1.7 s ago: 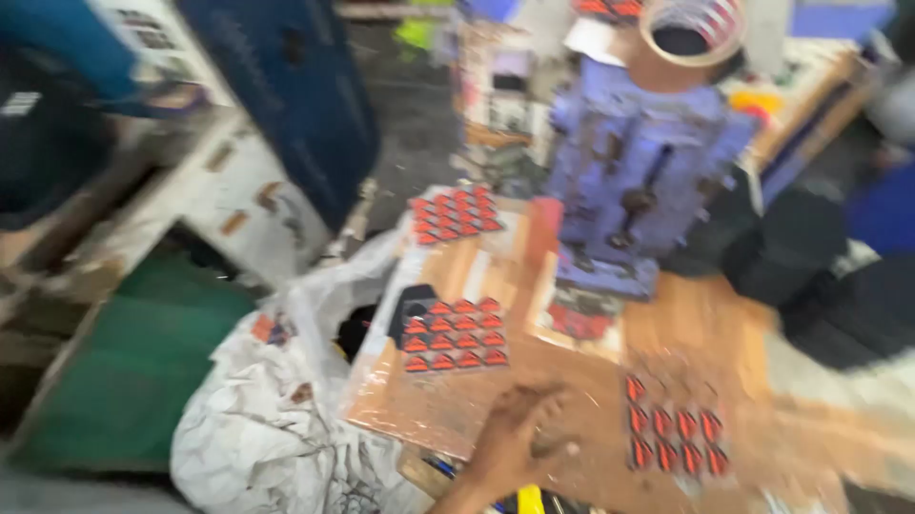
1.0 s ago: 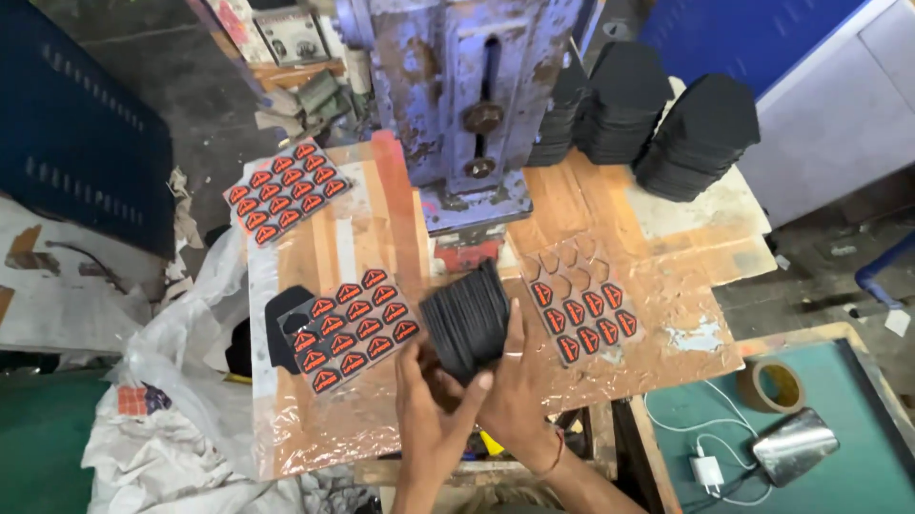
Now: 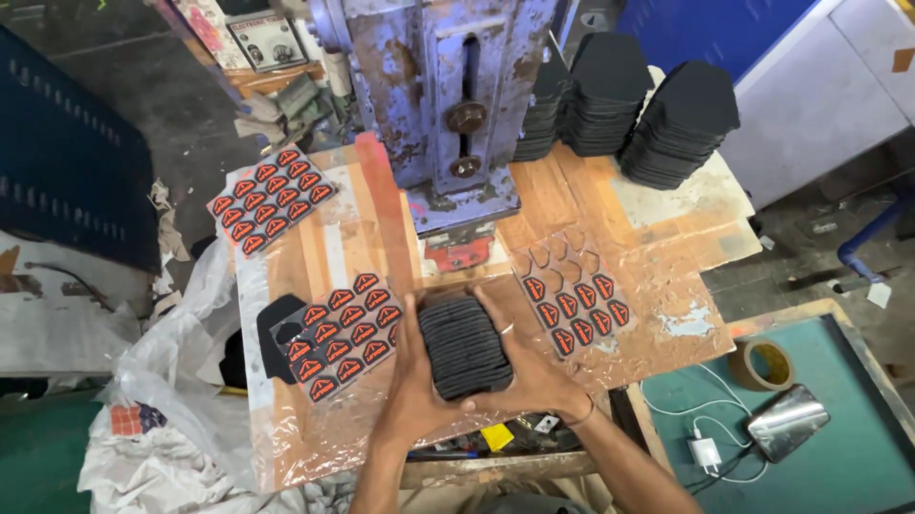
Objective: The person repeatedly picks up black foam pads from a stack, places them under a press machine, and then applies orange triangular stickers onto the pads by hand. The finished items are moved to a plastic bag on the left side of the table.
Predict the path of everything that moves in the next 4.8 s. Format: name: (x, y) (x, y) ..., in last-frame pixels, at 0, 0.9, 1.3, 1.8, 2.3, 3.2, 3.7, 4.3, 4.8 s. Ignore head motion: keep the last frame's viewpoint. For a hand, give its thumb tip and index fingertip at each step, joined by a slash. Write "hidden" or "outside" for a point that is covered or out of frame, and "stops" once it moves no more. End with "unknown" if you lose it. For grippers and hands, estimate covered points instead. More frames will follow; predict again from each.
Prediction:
stack of black foam pads: (463, 344) (622, 191) stops
fuller sheet of orange stickers: (340, 333) (340, 333) (340, 333) (347, 328) (300, 311) stops
half-used sheet of orange stickers: (572, 296) (572, 296) (621, 334) (623, 328) (623, 328) (623, 328) (596, 324) (569, 320) (475, 275)
black foam pad: hidden hidden (632, 185) (494, 310) (464, 250) (463, 257) (459, 250) stops
left hand: (483, 403)/(404, 300) (605, 408)/(601, 349) (606, 401)/(626, 379) (414, 362)/(389, 321) (448, 288)/(430, 247) (459, 304)/(446, 269) (443, 293)/(427, 257) (445, 309)/(442, 276) (456, 317)/(442, 265)
right hand: (466, 410)/(480, 291) (638, 186)/(650, 205) (637, 234)/(645, 204) (532, 381)/(531, 343) (479, 316)/(484, 255) (486, 308)/(487, 257) unknown

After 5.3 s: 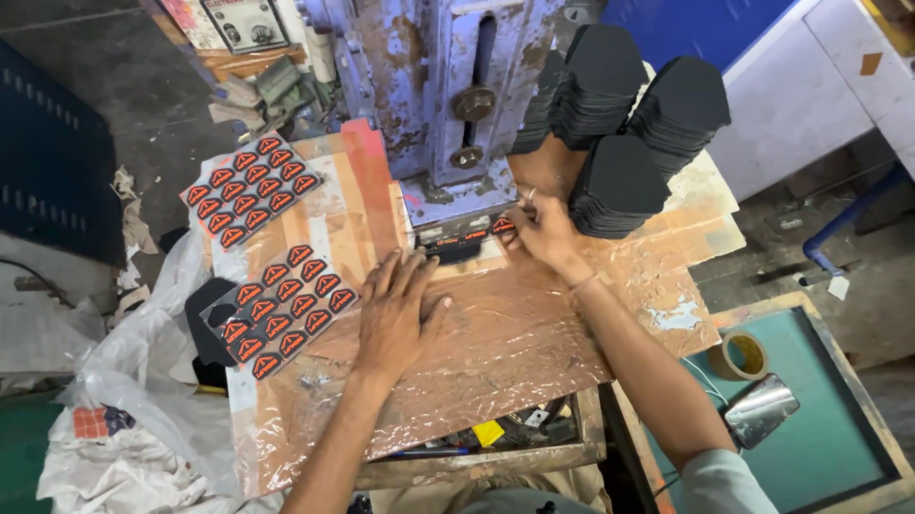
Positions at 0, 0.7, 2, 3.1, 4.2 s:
fuller sheet of orange stickers: (283, 310) (283, 310) (447, 349) (574, 290) (624, 288)
half-used sheet of orange stickers: (479, 230) (491, 229) (482, 222) (482, 222) (430, 257)
black foam pad: (213, 320) (213, 320) (377, 328) (363, 326) hidden
black foam pad: (456, 250) (456, 250) (456, 250) (456, 250) (397, 260)
left hand: (447, 300)/(430, 260) (451, 296)/(428, 251) (388, 348)/(342, 308) (422, 343)/(420, 327) (401, 277)/(361, 223)
right hand: (507, 211)/(500, 199) (512, 205)/(501, 187) (476, 360)/(475, 349) (599, 286)/(609, 276) (627, 221)/(628, 189)

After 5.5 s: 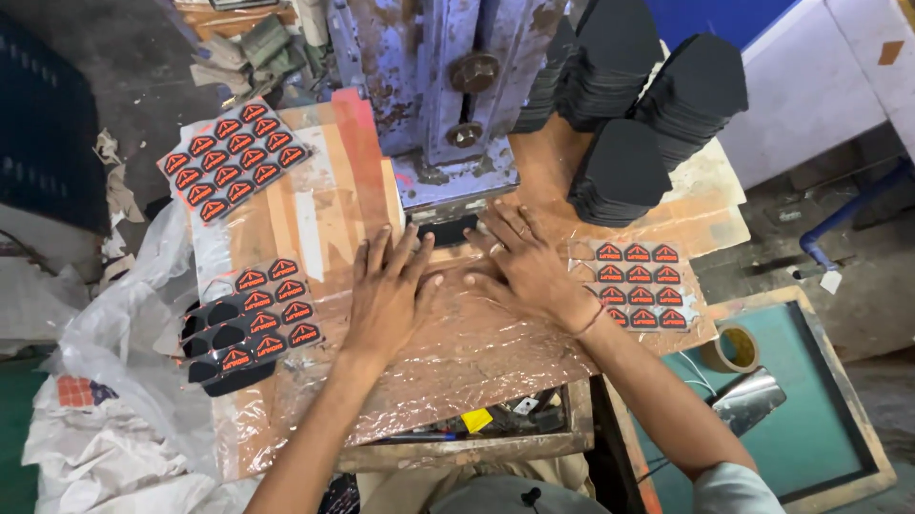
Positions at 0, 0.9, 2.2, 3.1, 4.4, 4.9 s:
fuller sheet of orange stickers: (633, 286) (529, 270) (481, 227) (489, 214) (494, 205) (494, 205)
half-used sheet of orange stickers: (253, 323) (253, 323) (253, 323) (253, 323) (403, 426) (592, 292)
black foam pad: (229, 350) (229, 350) (229, 350) (229, 350) (407, 299) (393, 298)
left hand: (439, 278)/(428, 237) (435, 283)/(428, 241) (435, 285)/(427, 248) (437, 280)/(435, 241) (408, 317)/(382, 291) (392, 316)/(343, 257)
right hand: (467, 285)/(470, 231) (572, 290)/(569, 274) (519, 229)/(521, 201) (519, 213)/(527, 190) (455, 354)/(445, 337) (600, 300)/(608, 291)

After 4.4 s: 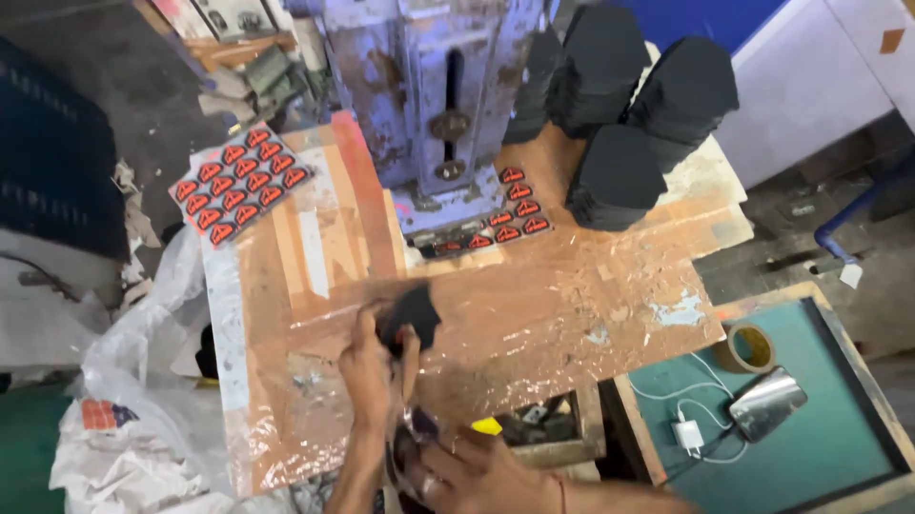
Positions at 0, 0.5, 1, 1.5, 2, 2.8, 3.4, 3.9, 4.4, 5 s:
fuller sheet of orange stickers: (493, 221) (493, 221) (493, 221) (488, 223) (293, 333) (264, 334) stops
half-used sheet of orange stickers: (410, 445) (594, 303) (588, 293) (615, 301) (615, 301) (615, 301) (684, 316) (442, 270) stops
black foam pad: (445, 244) (445, 244) (445, 244) (427, 245) (227, 342) (202, 365) stops
black foam pad: hidden hidden hidden hidden (482, 305) (440, 251) stops
left hand: (411, 336)/(384, 311) (395, 336)/(344, 280) (229, 332)/(155, 319) (439, 246)/(427, 220) (252, 355)/(212, 344) (439, 298)/(420, 253) (434, 303)/(416, 259) stops
right hand: (457, 372)/(447, 356) (602, 310)/(610, 301) (632, 283)/(647, 262) (636, 243)/(662, 191) (529, 354)/(528, 320) (467, 302)/(466, 253) (729, 315)/(730, 305) (485, 263)/(483, 243) (493, 265)/(488, 225) (494, 269)/(487, 226)

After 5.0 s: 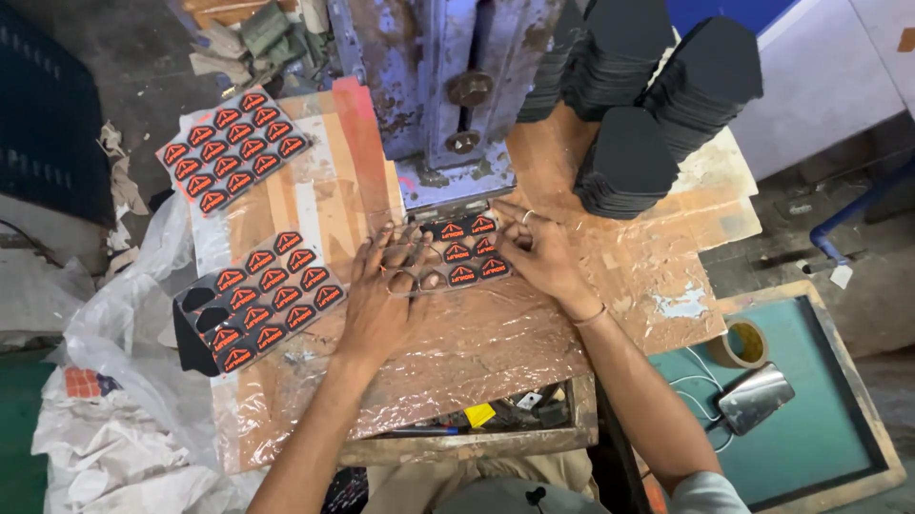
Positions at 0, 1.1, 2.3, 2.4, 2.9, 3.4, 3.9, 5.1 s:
fuller sheet of orange stickers: (263, 301) (389, 444) (626, 284) (626, 284) (626, 284) (626, 284) (626, 284) (438, 301)
half-used sheet of orange stickers: (449, 254) (448, 248) (441, 255) (441, 250) (360, 328) (293, 357) (270, 348) (270, 348)
black foam pad: (199, 330) (393, 304) hidden hidden hidden hidden hidden hidden
black foam pad: (449, 227) (449, 227) (435, 218) (426, 216) (321, 271) (247, 286) (259, 285) (259, 285)
black foam pad: hidden hidden hidden hidden (627, 146) (453, 245) (444, 226) (443, 227)
left hand: (433, 282)/(423, 238) (399, 318)/(369, 288) (444, 226)/(414, 164) (441, 226)/(428, 186) (340, 320)/(328, 297) (362, 279)/(308, 228) (431, 267)/(413, 218) (411, 294)/(425, 237)
right hand: (500, 248)/(494, 203) (442, 349)/(447, 330) (664, 264)/(703, 226) (658, 239)/(702, 191) (640, 204)/(643, 181) (471, 336)/(469, 269) (468, 284)/(463, 228) (495, 311)/(488, 281)

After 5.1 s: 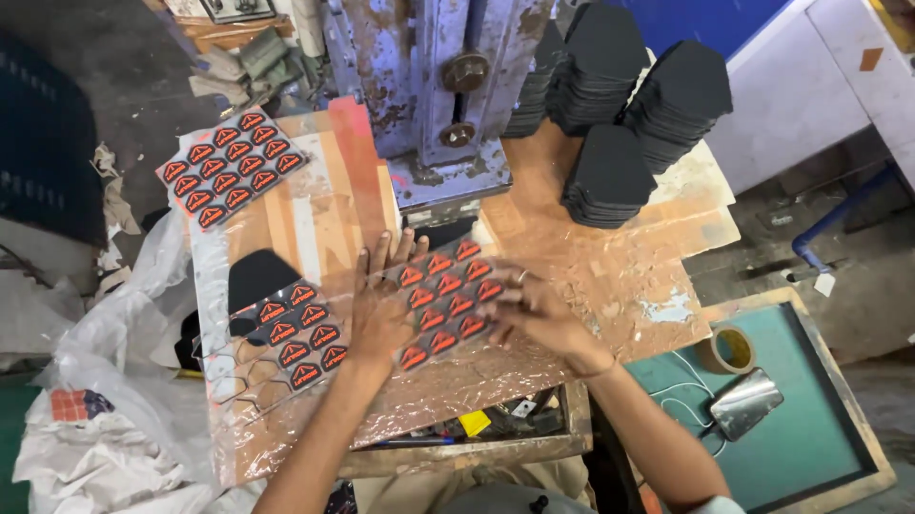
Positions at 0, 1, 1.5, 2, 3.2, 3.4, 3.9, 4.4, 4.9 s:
fuller sheet of orange stickers: (437, 303) (508, 187) (500, 184) (500, 184) (500, 184) (500, 184) (500, 184) (361, 259) (263, 307)
half-used sheet of orange stickers: (274, 350) (274, 350) (294, 336) (283, 385) (500, 344) (564, 279) (600, 294) stops
black foam pad: (265, 290) (265, 290) (264, 277) (224, 339) (382, 309) (166, 346) hidden hidden hidden
black foam pad: (445, 233) (445, 233) (445, 233) (445, 233) (445, 233) (445, 233) (445, 233) (317, 279) (224, 345)
left hand: (411, 298)/(424, 242) (436, 283)/(421, 241) (354, 290)/(298, 248) (231, 303)/(228, 282) (363, 323)/(328, 269) (162, 372)/(109, 343) (412, 237)/(375, 178) (330, 319)/(303, 260) (412, 277)/(381, 225)
right hand: (492, 311)/(484, 284) (517, 201)/(513, 182) (544, 276)/(544, 259) (614, 376)/(637, 335) (559, 335)/(554, 325) (616, 274)/(617, 258) (641, 247)/(674, 210) (641, 221)/(633, 211) (448, 300)/(450, 241)

